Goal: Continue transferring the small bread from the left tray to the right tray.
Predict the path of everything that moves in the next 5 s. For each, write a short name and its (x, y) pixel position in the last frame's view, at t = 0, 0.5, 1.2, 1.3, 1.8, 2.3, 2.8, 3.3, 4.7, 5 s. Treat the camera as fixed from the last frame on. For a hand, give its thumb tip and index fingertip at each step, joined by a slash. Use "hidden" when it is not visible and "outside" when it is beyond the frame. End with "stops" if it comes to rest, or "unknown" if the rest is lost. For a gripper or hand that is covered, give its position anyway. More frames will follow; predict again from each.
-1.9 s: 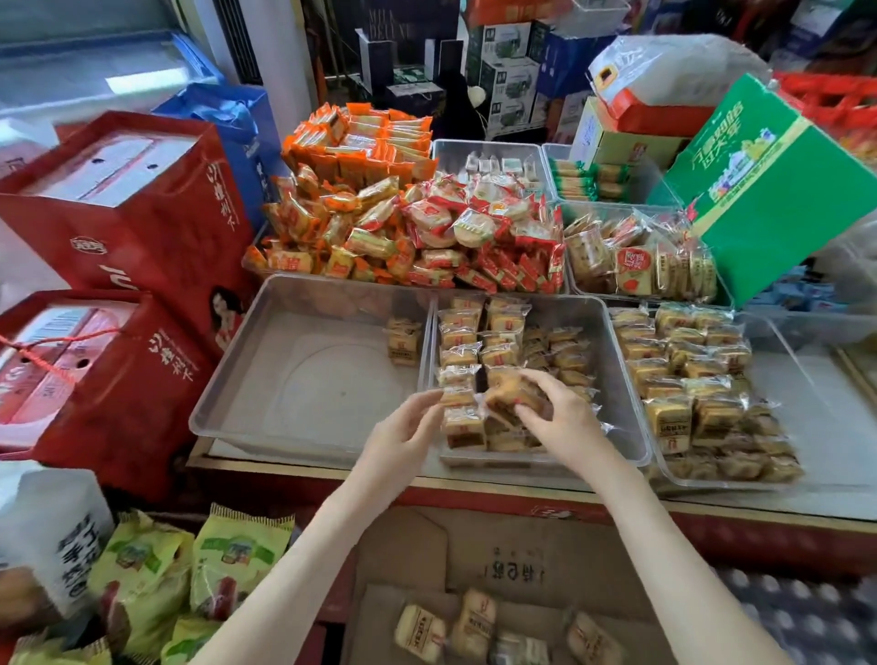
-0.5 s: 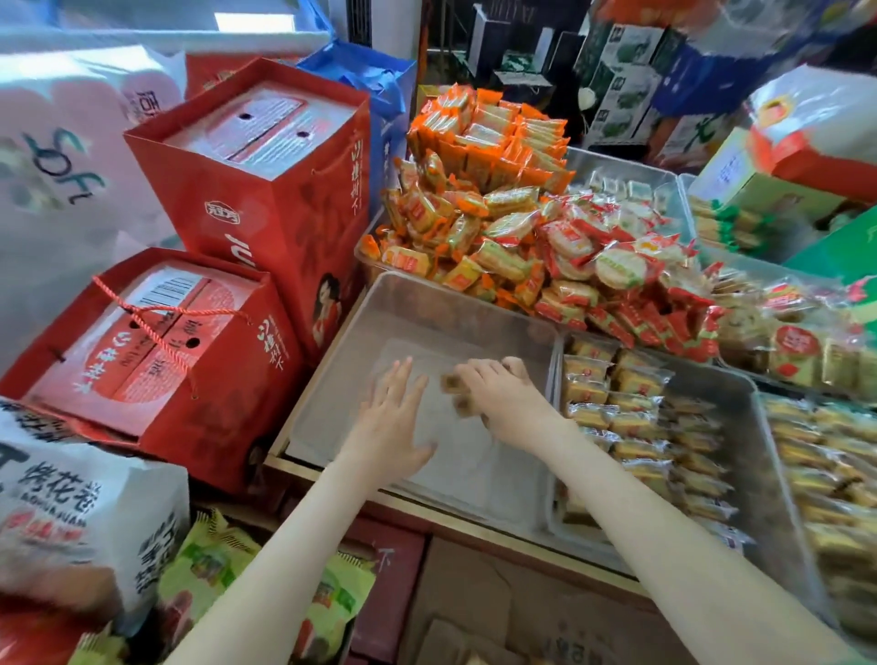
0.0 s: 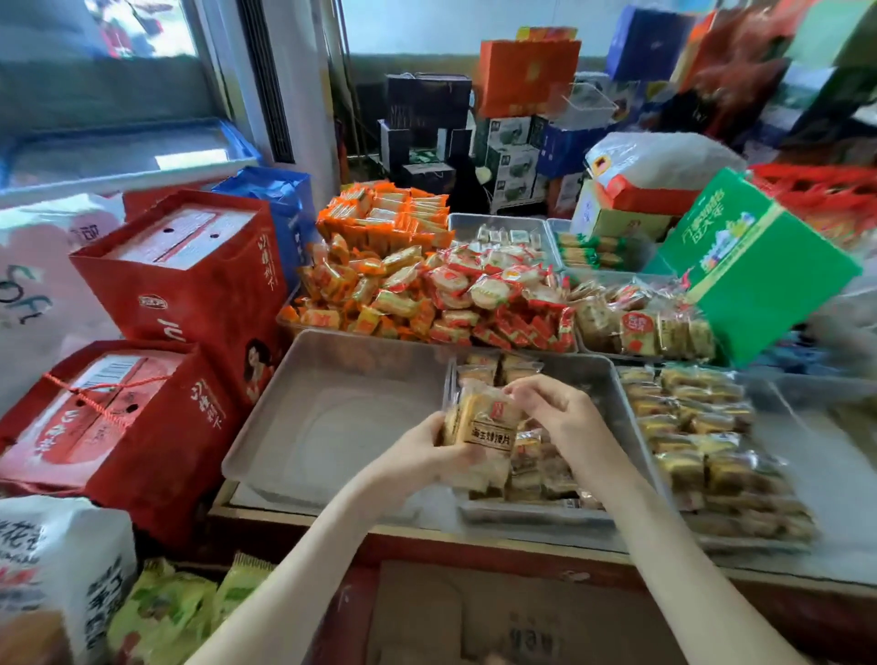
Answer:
pair of wrapped bread packs: (484, 432) (562, 527) (516, 487) (517, 485) (519, 497) (516, 486) (535, 493) (472, 515) (538, 477) (537, 477)
left hand: (489, 462)/(479, 427) (557, 548)/(549, 491) (528, 496)/(528, 471) (542, 500)/(531, 467) (520, 478)/(534, 469) (528, 487)/(535, 474) (556, 530)/(506, 501) (485, 502)/(493, 482) (536, 477)/(518, 457) (496, 474)/(498, 474)
right hand: (511, 387)/(498, 395) (578, 460)/(578, 480) (539, 502)/(539, 482) (545, 512)/(544, 479) (567, 514)/(570, 468) (582, 487)/(570, 496) (529, 516)/(556, 454) (667, 509)/(605, 452) (581, 464)/(570, 463) (595, 476)/(596, 474)

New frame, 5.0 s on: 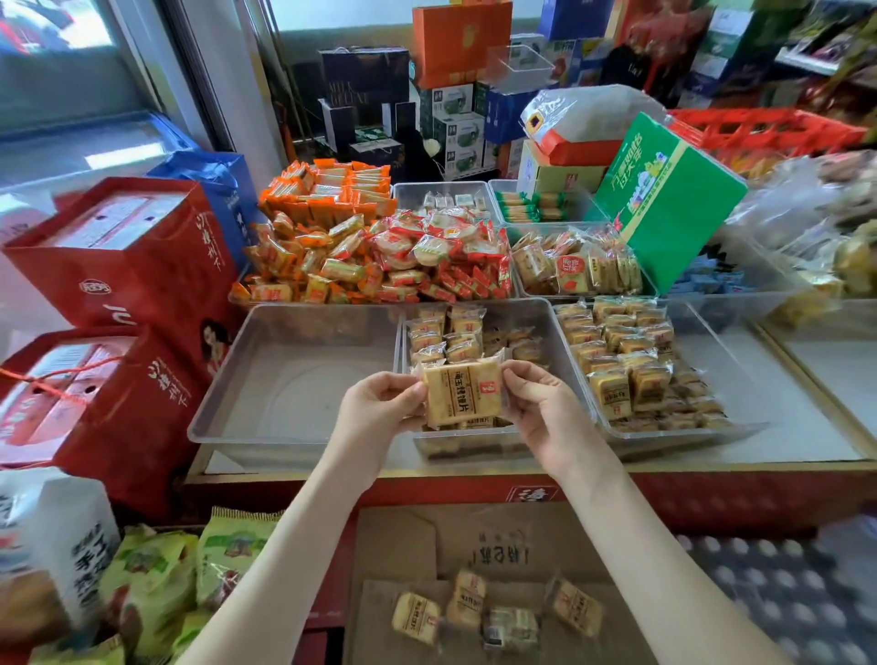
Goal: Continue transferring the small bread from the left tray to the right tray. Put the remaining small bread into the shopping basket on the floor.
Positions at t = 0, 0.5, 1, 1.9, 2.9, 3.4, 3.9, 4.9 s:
pair of wrapped bread packs: (463, 391) (475, 370) (503, 351) (496, 327) stops
wrapped bread with barcode label: (510, 628) (510, 628) (510, 628) (510, 628) (510, 628) (510, 628) (502, 637) (525, 603)
small wrapped bread with red logo: (577, 607) (577, 607) (577, 607) (577, 607) (573, 612) (571, 614) (517, 645) (545, 610)
left hand: (420, 387)/(423, 388) (410, 400)/(426, 402) (454, 399)/(436, 372) (467, 412)/(449, 379) (482, 557)/(483, 520) (403, 622)/(430, 574) (406, 631)/(388, 599) (468, 608)/(443, 563)
right hand: (503, 376)/(498, 371) (521, 380)/(524, 372) (525, 364)/(526, 341) (515, 334)/(502, 302) (543, 548)/(533, 506) (571, 631)/(579, 589) (513, 661)/(510, 596) (533, 633)/(538, 583)

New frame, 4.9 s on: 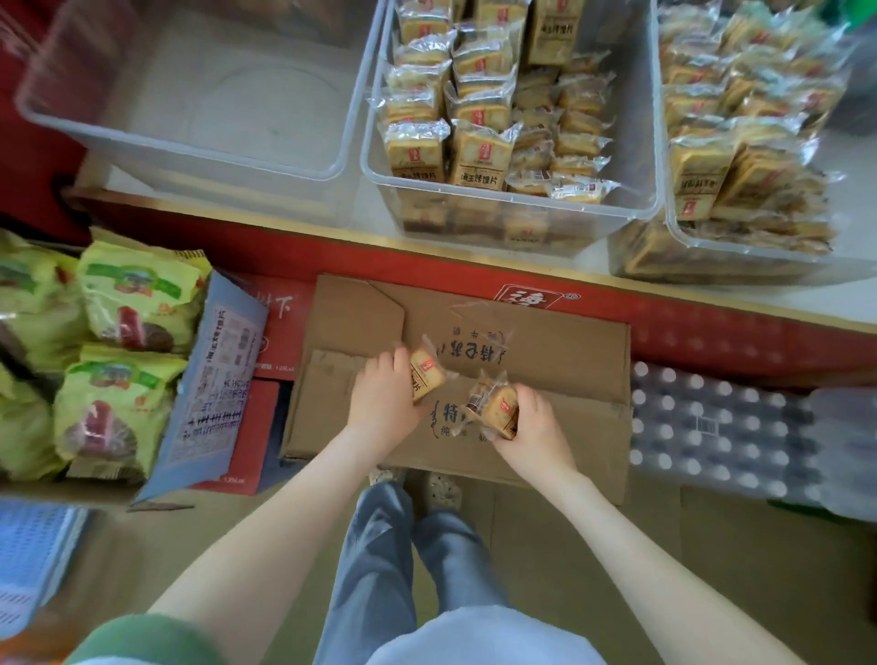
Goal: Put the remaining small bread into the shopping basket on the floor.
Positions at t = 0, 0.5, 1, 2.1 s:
small golden wrapped bread: (423, 372) (184, 578) outside (4, 575)
wrapped bread with barcode label: (485, 400) (262, 532) outside (24, 527)
small wrapped bread with red logo: (504, 410) (307, 500) outside (51, 511)
left hand: (420, 396)/(401, 348) (209, 619)/(147, 596) outside (14, 570)/outside
right hand: (484, 430)/(504, 386) (277, 568)/(277, 515) outside (33, 532)/(32, 514)

